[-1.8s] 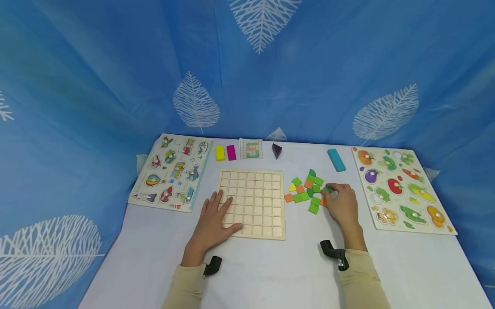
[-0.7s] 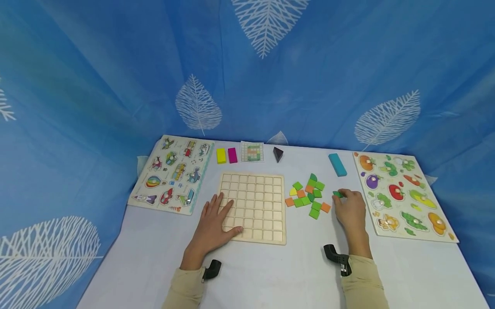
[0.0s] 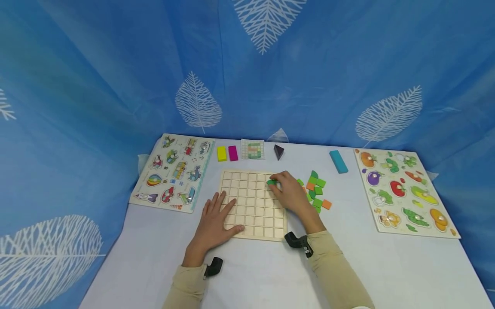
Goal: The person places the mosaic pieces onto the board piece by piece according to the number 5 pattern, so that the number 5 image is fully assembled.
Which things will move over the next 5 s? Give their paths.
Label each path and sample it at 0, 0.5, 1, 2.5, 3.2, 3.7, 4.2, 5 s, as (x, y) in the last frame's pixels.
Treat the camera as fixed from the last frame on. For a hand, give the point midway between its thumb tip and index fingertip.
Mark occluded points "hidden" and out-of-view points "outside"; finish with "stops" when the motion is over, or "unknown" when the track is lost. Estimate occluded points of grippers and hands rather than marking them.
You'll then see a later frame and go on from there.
dark green quarter-circle tile: (271, 183) (245, 183) stops
orange square tile: (326, 204) (326, 204) (326, 204) (326, 204) (320, 198) (251, 194) (241, 191) (243, 192)
right hand: (272, 182) (243, 185) (243, 186) (329, 194) (321, 199) (252, 195) (241, 195) (280, 199)

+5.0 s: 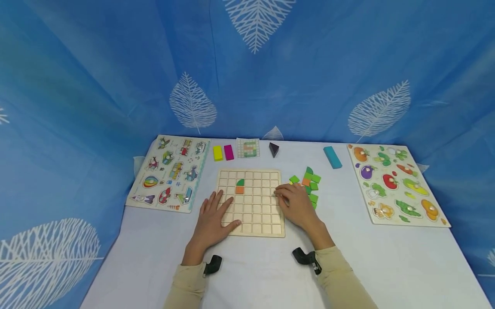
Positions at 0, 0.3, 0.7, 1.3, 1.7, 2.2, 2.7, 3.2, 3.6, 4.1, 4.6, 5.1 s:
orange square tile: (287, 196) (287, 196) (288, 201) (268, 199) (241, 201) stops
orange square tile: (298, 187) (298, 187) (298, 187) (298, 187) (298, 187) (298, 187) (298, 187) (296, 187) (293, 192) (281, 192) (249, 199) (247, 199)
right hand: (276, 196) (291, 200) (291, 203) (270, 201) (243, 203) (239, 203) (255, 201) (295, 193) (294, 196) (282, 194) (249, 202) (249, 203)

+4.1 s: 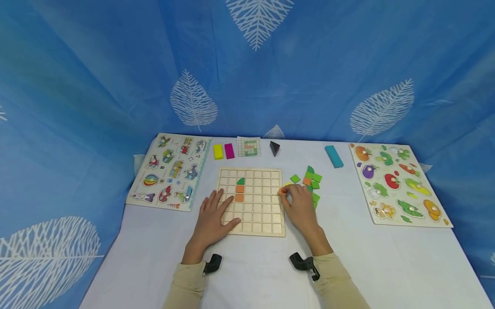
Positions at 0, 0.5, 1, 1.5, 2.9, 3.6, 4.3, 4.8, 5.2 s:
orange square tile: (282, 191) (249, 198) stops
orange square tile: (306, 181) (306, 181) (306, 181) (307, 181) (265, 198) (258, 199) stops
right hand: (283, 194) (250, 201) (250, 202) (300, 187) (266, 199) (257, 202) (266, 203) (309, 206) (314, 211)

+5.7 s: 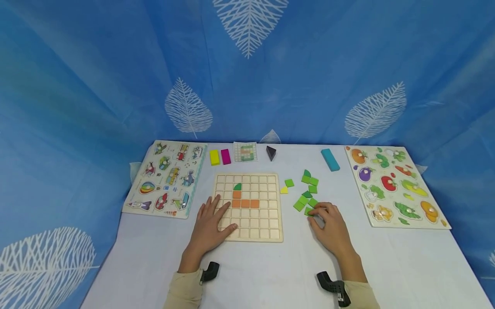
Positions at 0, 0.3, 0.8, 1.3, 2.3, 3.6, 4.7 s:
light green square tile: (309, 211) (307, 216) (294, 209) (254, 190) (245, 186) stops
light green square tile: (299, 206) (299, 206) (299, 206) (299, 206) (299, 206) (294, 211) (255, 187)
right hand: (311, 218) (309, 222) (293, 211) (255, 191) (249, 191) (296, 215) (254, 189)

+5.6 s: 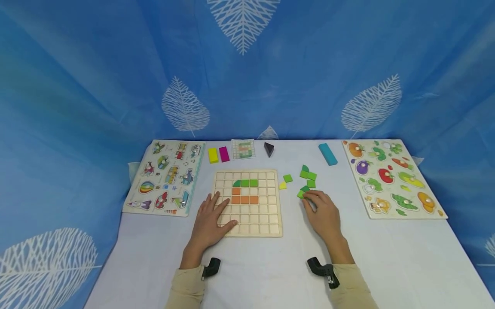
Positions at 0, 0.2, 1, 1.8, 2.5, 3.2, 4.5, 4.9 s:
light green square tile: (311, 198) (311, 198) (286, 189) (262, 183) stops
yellow quarter-circle tile: (283, 186) (283, 186) (283, 186) hidden hidden (287, 193) (263, 201) (261, 201)
right hand: (305, 199) (314, 200) (289, 192) (263, 186) (283, 191) (288, 193) (262, 203) (261, 205)

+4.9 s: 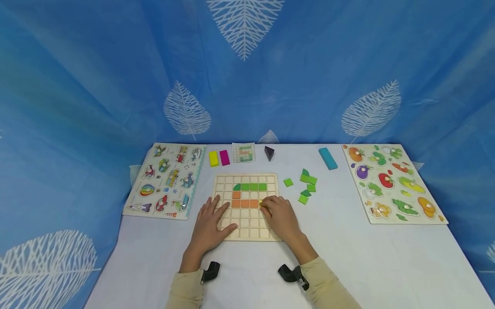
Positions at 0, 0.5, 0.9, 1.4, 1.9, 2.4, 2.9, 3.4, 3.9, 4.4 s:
light green square tile: (303, 199) (303, 199) (303, 199) (302, 205) (295, 206) (268, 209) (263, 212) stops
light green square tile: (311, 188) (311, 188) (311, 188) (311, 188) (311, 188) (311, 188) (311, 188) (311, 188) (311, 188) (313, 200)
right hand: (261, 208) (289, 206) (311, 206) (305, 209) (298, 210) (270, 214) (264, 216) (271, 214) (316, 195) (316, 204)

